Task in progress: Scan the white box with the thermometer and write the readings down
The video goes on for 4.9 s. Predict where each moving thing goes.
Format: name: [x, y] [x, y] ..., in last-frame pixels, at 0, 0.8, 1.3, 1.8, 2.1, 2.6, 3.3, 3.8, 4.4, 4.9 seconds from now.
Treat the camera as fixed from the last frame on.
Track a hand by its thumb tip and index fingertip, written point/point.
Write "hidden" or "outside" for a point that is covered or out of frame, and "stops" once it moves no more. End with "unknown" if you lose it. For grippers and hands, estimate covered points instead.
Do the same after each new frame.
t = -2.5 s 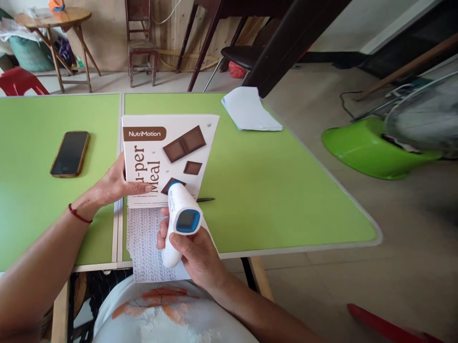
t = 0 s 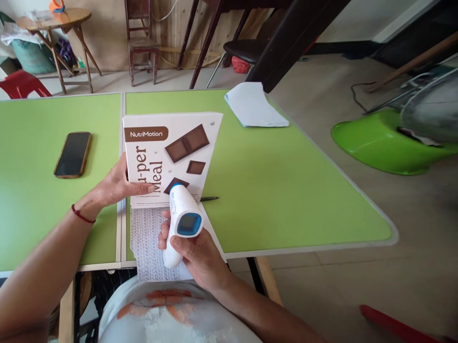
left hand: [159, 191]/[152, 160] [159, 192]/[154, 170] [159, 191]/[155, 161] [158, 191]/[153, 164] [158, 192]/[154, 162] [158, 192]/[153, 162] [158, 191]/[154, 163] [158, 190]/[155, 165] [158, 190]/[154, 170] [159, 191]/[154, 171]
right hand: [171, 239]/[166, 233] [170, 238]/[162, 222] [171, 237]/[165, 229] [169, 239]/[166, 230] [170, 240]/[167, 235] [169, 239]/[166, 234] [169, 240]/[166, 235] [169, 239]/[162, 230] [169, 239]/[161, 225] [168, 240]/[161, 225]

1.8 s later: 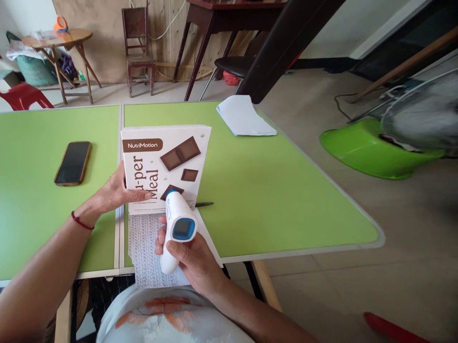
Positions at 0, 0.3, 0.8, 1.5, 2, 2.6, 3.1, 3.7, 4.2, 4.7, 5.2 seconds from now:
white NutriMotion Super Meal box: [164, 170] [164, 170] [164, 169] [165, 170] [164, 169] [163, 170] [164, 168] [165, 169] [164, 169] [143, 142] [155, 150]
white and blue infrared thermometer: [178, 228] [178, 227] [177, 227] [178, 227] [178, 227] [177, 228] [177, 227] [177, 229] [178, 229] [210, 173] [199, 179]
left hand: [156, 198]/[151, 173] [155, 199]/[151, 170] [156, 199]/[151, 170] [156, 197]/[152, 172] [156, 197]/[152, 173] [156, 197]/[152, 177] [156, 198]/[152, 179] [152, 202]/[150, 181] [154, 200]/[151, 172] [140, 174]/[127, 148] [144, 177]/[136, 156]
right hand: [166, 244]/[163, 236] [167, 245]/[165, 240] [167, 244]/[164, 240] [167, 245]/[164, 240] [166, 244]/[160, 236] [166, 244]/[159, 231] [165, 245]/[159, 231] [167, 245]/[159, 227] [166, 245]/[162, 236] [203, 188]/[207, 169] [202, 185]/[198, 173]

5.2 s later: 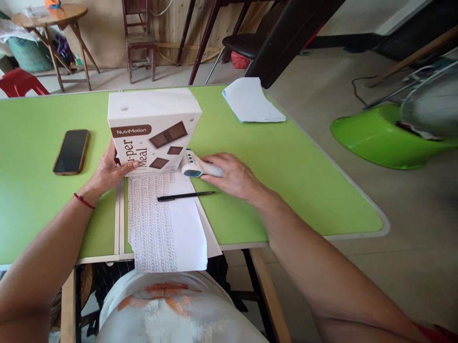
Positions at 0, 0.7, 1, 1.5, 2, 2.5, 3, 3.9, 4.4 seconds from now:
black pen: [186, 195] [268, 172] [218, 179] [210, 184] stops
left hand: [142, 165]/[134, 143] [178, 228]/[172, 202] [173, 232]/[170, 204] stops
right hand: [202, 174]/[199, 162] [208, 172]/[211, 172] [185, 181]/[188, 181] [182, 184]/[185, 188] [183, 183]/[186, 186] [185, 183]/[188, 188] stops

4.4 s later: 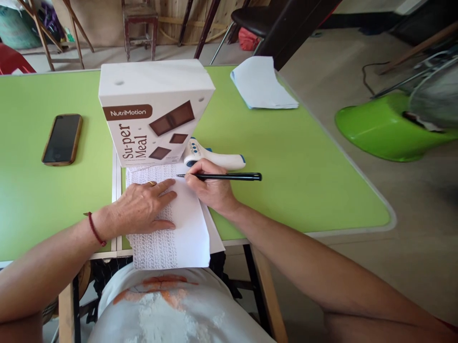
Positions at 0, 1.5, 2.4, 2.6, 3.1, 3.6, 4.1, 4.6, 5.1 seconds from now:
white NutriMotion Super Meal box: [154, 117] [151, 121] [168, 152] stops
white and blue infrared thermometer: [211, 157] [201, 158] [206, 232] [192, 226] [186, 220] stops
black pen: [220, 176] [209, 183] stops
left hand: [170, 224]/[169, 197] [142, 149]/[123, 123] [150, 189]/[155, 165] [149, 191]/[156, 168] [149, 190]/[155, 162] [152, 191]/[157, 161] [153, 193]/[159, 164] [153, 192]/[160, 158] [151, 190]/[156, 158]
right hand: [189, 175]/[192, 179] [207, 165]/[198, 157] [196, 262]/[185, 244] [179, 246]/[177, 235] [173, 237]/[170, 241] [171, 237]/[166, 238] [173, 238]/[167, 236] [171, 238]/[166, 236] [171, 238]/[166, 228]

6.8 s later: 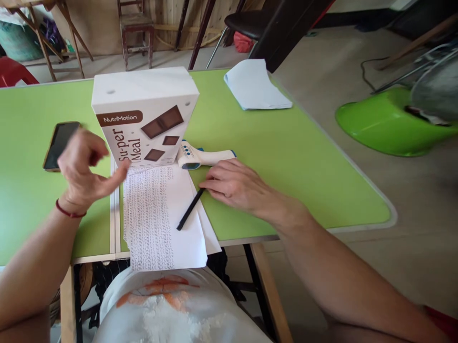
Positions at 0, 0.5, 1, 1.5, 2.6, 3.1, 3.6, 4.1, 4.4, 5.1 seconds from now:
black pen: [191, 208] [238, 167] [212, 182] [210, 184] [214, 184] [215, 183] [217, 181] [220, 181] [218, 182] [180, 197]
left hand: [137, 169]/[115, 156] [164, 227]/[158, 201] [163, 226]/[159, 202] [163, 225]/[161, 200] [163, 224]/[161, 199] [163, 224]/[161, 199] [163, 224]/[161, 199] [162, 224]/[160, 200] [163, 224]/[160, 200] [157, 190]/[149, 193]
right hand: [206, 184]/[200, 192] [190, 175]/[192, 175] [181, 181]/[184, 186] [180, 182]/[183, 187] [183, 181]/[187, 186] [183, 181]/[187, 185] [185, 180]/[189, 184] [187, 179]/[190, 183] [186, 180]/[190, 184] [199, 179]/[190, 181]

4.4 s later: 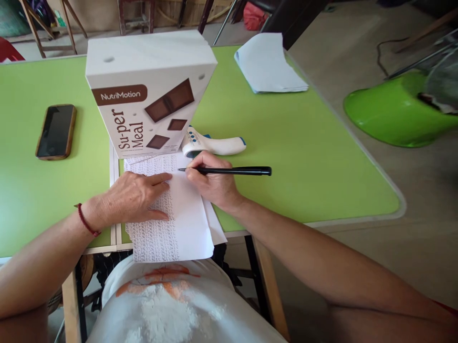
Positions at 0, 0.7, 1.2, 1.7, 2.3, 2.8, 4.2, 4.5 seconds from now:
white NutriMotion Super Meal box: [148, 99] [148, 99] [148, 100] [144, 92] [169, 157] stops
white and blue infrared thermometer: [211, 144] [211, 144] [199, 144] [215, 134] hidden [213, 259] stops
black pen: [226, 171] [183, 187] [177, 170] [177, 170] hidden hidden hidden hidden
left hand: [164, 215]/[161, 190] [159, 180]/[151, 183] [140, 146]/[119, 110] [132, 142]/[119, 120] [153, 191]/[163, 153] [153, 195]/[167, 158] [158, 197]/[170, 155] [156, 196]/[165, 160]
right hand: [189, 169]/[193, 174] [203, 168]/[193, 171] [200, 162]/[193, 156] [212, 147]/[213, 126] [224, 307]/[201, 276] [191, 269]/[183, 256] [191, 267]/[177, 263] [193, 269]/[180, 257]

